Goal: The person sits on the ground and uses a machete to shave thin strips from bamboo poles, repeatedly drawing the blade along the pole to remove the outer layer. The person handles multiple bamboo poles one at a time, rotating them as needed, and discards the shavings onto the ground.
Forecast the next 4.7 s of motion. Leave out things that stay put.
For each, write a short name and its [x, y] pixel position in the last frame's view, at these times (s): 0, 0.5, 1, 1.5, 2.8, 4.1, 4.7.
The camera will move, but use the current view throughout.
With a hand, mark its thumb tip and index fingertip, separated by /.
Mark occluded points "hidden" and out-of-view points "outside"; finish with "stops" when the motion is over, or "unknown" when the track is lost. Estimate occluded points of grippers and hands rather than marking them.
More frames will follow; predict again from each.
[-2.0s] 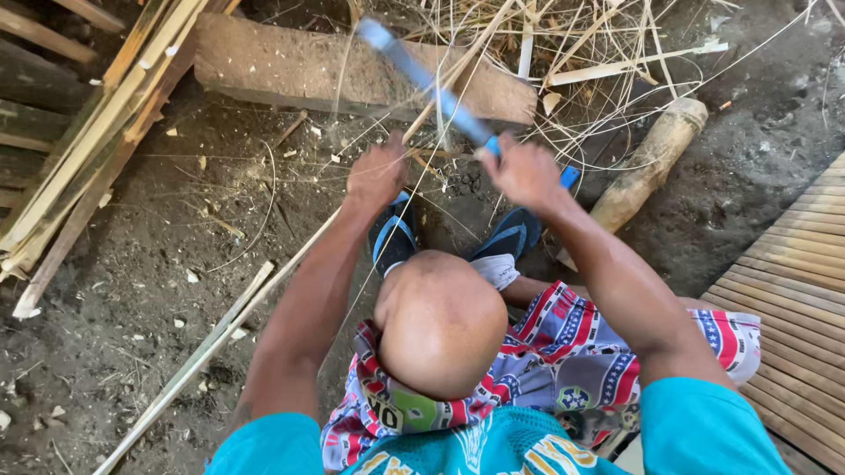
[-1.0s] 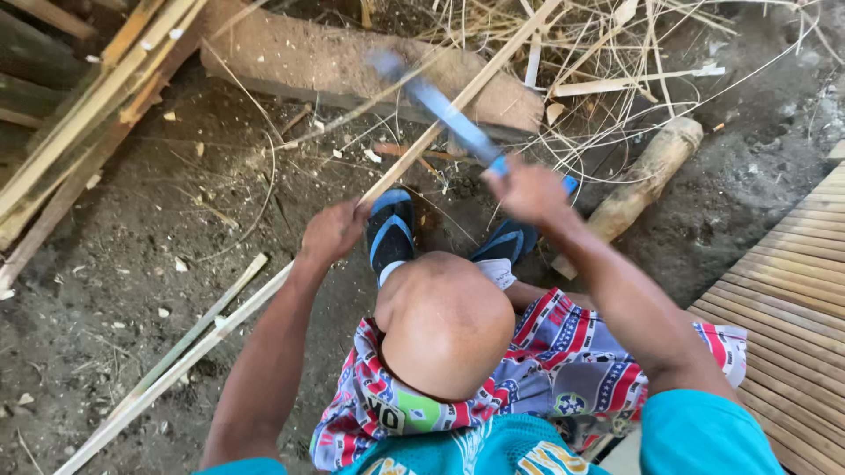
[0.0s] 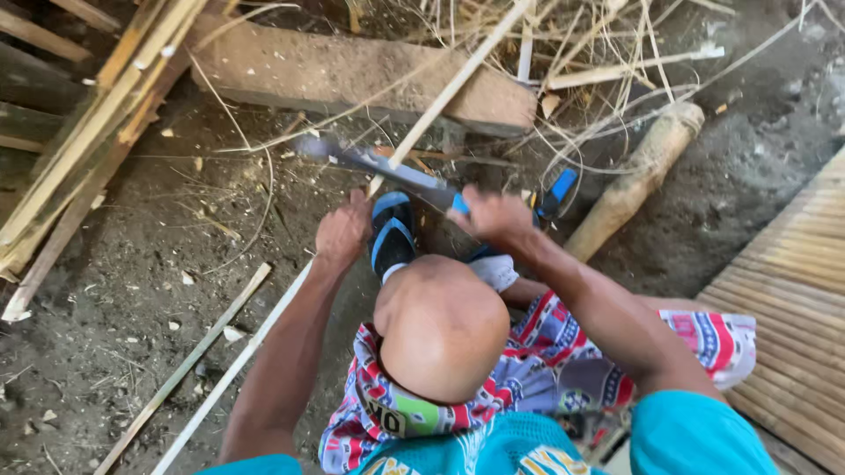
machete with blue handle: [400, 174] [517, 47] [406, 164] [396, 164] [442, 123] [505, 56] [421, 144]
long pale bamboo strip: [346, 224] [343, 209] [355, 200] [355, 209] [343, 225] [323, 236] [333, 231]
left hand: [369, 201]/[357, 201] [344, 216]/[338, 212] [365, 196]/[356, 200] [371, 192]/[367, 199] [367, 203]/[359, 199] [348, 214]/[344, 209] [371, 187]/[367, 186]
right hand: [449, 215]/[472, 201] [538, 115]/[562, 122] [458, 197]/[481, 183] [449, 206]/[470, 195] [483, 175]/[507, 167] [528, 128]/[552, 126] [466, 189]/[488, 179]

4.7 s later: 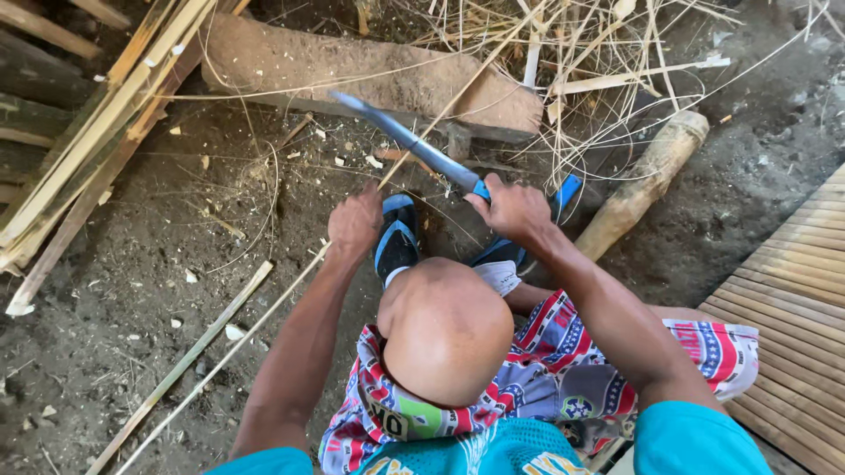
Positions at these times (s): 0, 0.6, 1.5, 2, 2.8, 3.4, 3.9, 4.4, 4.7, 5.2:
machete with blue handle: [425, 152] [517, 76] [502, 68] [486, 63] [452, 110] [527, 77] [424, 148] [507, 71] [419, 166] [450, 132]
long pale bamboo strip: [335, 237] [323, 260] [287, 244] [319, 196] [330, 229] [338, 244] [339, 247] [336, 241] stops
left hand: [375, 194]/[371, 193] [361, 221]/[354, 216] [269, 206]/[268, 233] [388, 152]/[374, 129] [389, 186]/[377, 178] [363, 217]/[357, 217] [367, 214]/[358, 214] [362, 228]/[349, 214] [361, 213]/[350, 211] [356, 225]/[347, 221]
right hand: [470, 199]/[492, 188] [525, 138]/[549, 142] [519, 130]/[541, 128] [506, 134]/[525, 133] [485, 166]/[509, 156] [540, 132]/[561, 135] [470, 201]/[492, 190] [530, 136]/[552, 136] [464, 212]/[486, 194] [495, 185]/[520, 171]

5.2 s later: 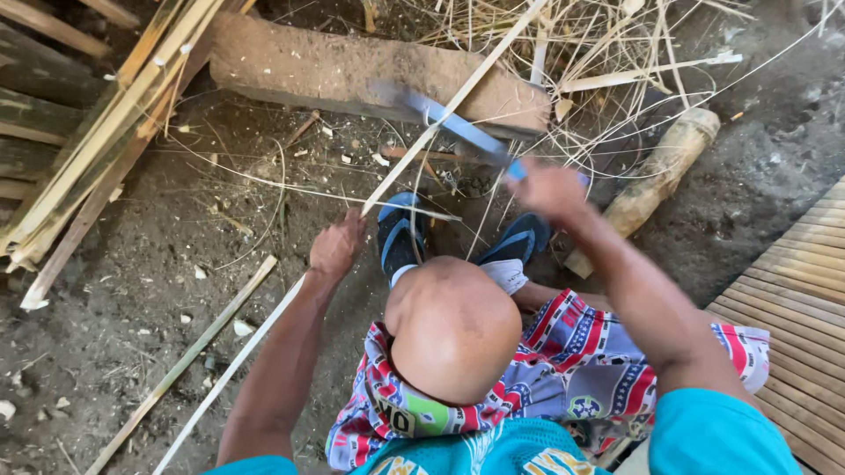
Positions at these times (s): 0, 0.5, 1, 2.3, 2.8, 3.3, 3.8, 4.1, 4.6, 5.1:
machete with blue handle: [459, 128] [406, 184] [498, 78] [468, 83] [524, 66] [482, 111] [446, 131] [438, 164] [430, 151] [525, 53]
long pale bamboo strip: [346, 235] [350, 232] [356, 223] [345, 209] [340, 239] [338, 238] [355, 237] [348, 238] [348, 234] [362, 216]
left hand: [366, 221]/[357, 218] [384, 191]/[383, 197] [358, 227]/[354, 223] [390, 172]/[393, 165] [372, 211]/[358, 209] [365, 209]/[356, 207] [389, 210]/[383, 215] [375, 218]/[369, 218] [378, 200]/[375, 195] [368, 222]/[358, 207]
right hand: [505, 181]/[530, 167] [469, 212]/[488, 201] [527, 141]/[550, 138] [500, 149]/[521, 148] [541, 131]/[568, 137] [519, 173]/[541, 163] [482, 191]/[509, 180] [492, 198]/[515, 181] [475, 192]/[499, 181] [547, 128]/[567, 131]

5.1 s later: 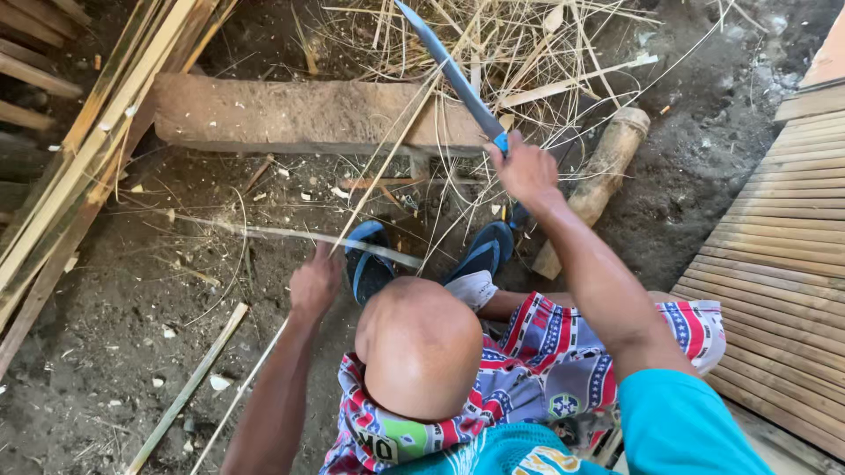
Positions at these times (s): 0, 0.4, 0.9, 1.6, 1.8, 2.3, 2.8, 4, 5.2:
machete with blue handle: [459, 82] [390, 177] [367, 214] [395, 148] [441, 102] [466, 93] [507, 85] [398, 161] [375, 220]
long pale bamboo strip: [330, 253] [336, 246] [339, 259] [336, 262] [305, 292] [303, 299] [306, 305] [296, 302] [309, 284]
left hand: [337, 259]/[325, 245] [358, 222]/[355, 203] [365, 230]/[363, 232] [368, 212]/[368, 227] [340, 246]/[338, 259] [337, 254]/[335, 265] [341, 256]/[335, 251] [339, 246]/[324, 251] [339, 246]/[332, 245]
right hand: [491, 147]/[512, 146] [444, 207]/[462, 192] [427, 237]/[448, 222] [442, 197]/[463, 187] [471, 154]/[497, 155] [493, 156]/[514, 154] [513, 139]/[531, 147] [441, 213]/[464, 199] [432, 244]/[448, 224]

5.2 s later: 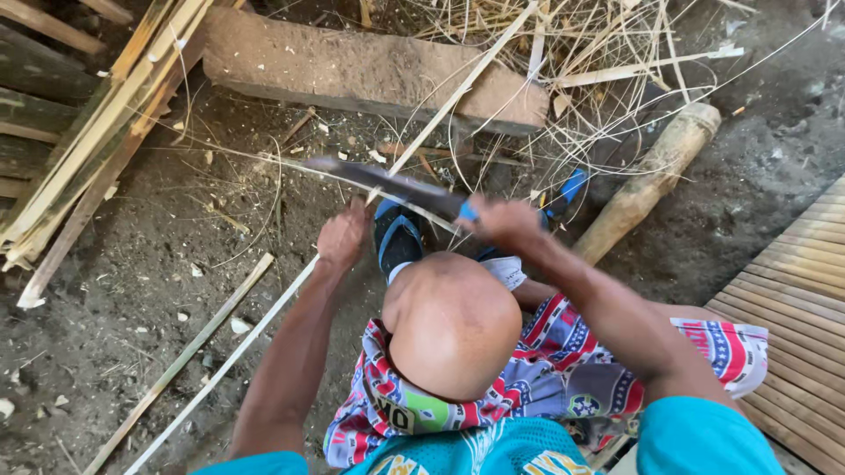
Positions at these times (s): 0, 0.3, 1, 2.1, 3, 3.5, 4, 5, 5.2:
machete with blue handle: [407, 190] [544, 61] [416, 174] [558, 57] [378, 102] [314, 179] [335, 152] [456, 99] [453, 90]
long pale bamboo strip: [330, 245] [322, 259] [317, 251] [301, 274] [188, 311] [184, 380] [184, 372] stops
thin bamboo shavings: [337, 178] [337, 178] [337, 178] [337, 178] [337, 178] [337, 178] [114, 264] [432, 117] [430, 115]
left hand: [365, 212]/[357, 210] [360, 223]/[351, 226] [363, 208]/[355, 207] [346, 232]/[335, 229] [281, 214]/[277, 206] [278, 270]/[276, 272] [290, 197]/[294, 199] [426, 135]/[421, 134] [400, 128]/[407, 137]
right hand: [461, 224]/[479, 206] [556, 128]/[575, 135] [469, 213]/[490, 198] [550, 132]/[572, 137] [424, 167]/[441, 159] [375, 218]/[391, 201] [382, 207]/[402, 194] [474, 169]/[480, 175] [479, 165]/[478, 176]

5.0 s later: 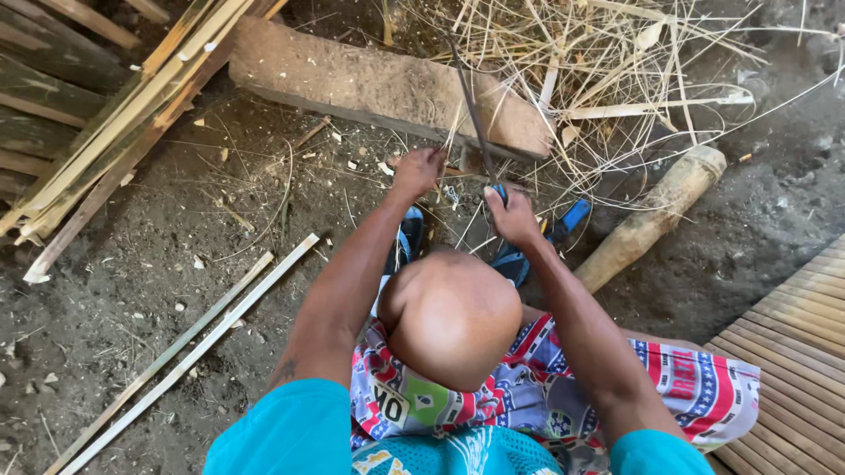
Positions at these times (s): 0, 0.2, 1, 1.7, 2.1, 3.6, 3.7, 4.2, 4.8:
machete with blue handle: [475, 121] [473, 113] [453, 123] [256, 55] [262, 52] [485, 136] [500, 124] [494, 121] [397, 196]
rough bamboo strip with brown skin: hidden hidden hidden [154, 13] [158, 19] [431, 129] [433, 131] [449, 132] [403, 172]
left hand: [443, 153]/[439, 152] [419, 145]/[425, 153] [452, 120]/[453, 111] [173, 70]/[124, 47] [169, 71]/[130, 42] [434, 151]/[415, 118] [429, 162]/[399, 125] [437, 171]/[418, 163] [386, 209]/[369, 215]
right hand: [487, 189]/[493, 195] [492, 185]/[491, 196] [462, 177]/[473, 176] [305, 119]/[325, 121] [301, 121]/[319, 125] [473, 193]/[487, 193] [484, 188]/[492, 194] [486, 193]/[502, 191] [454, 238]/[467, 217]

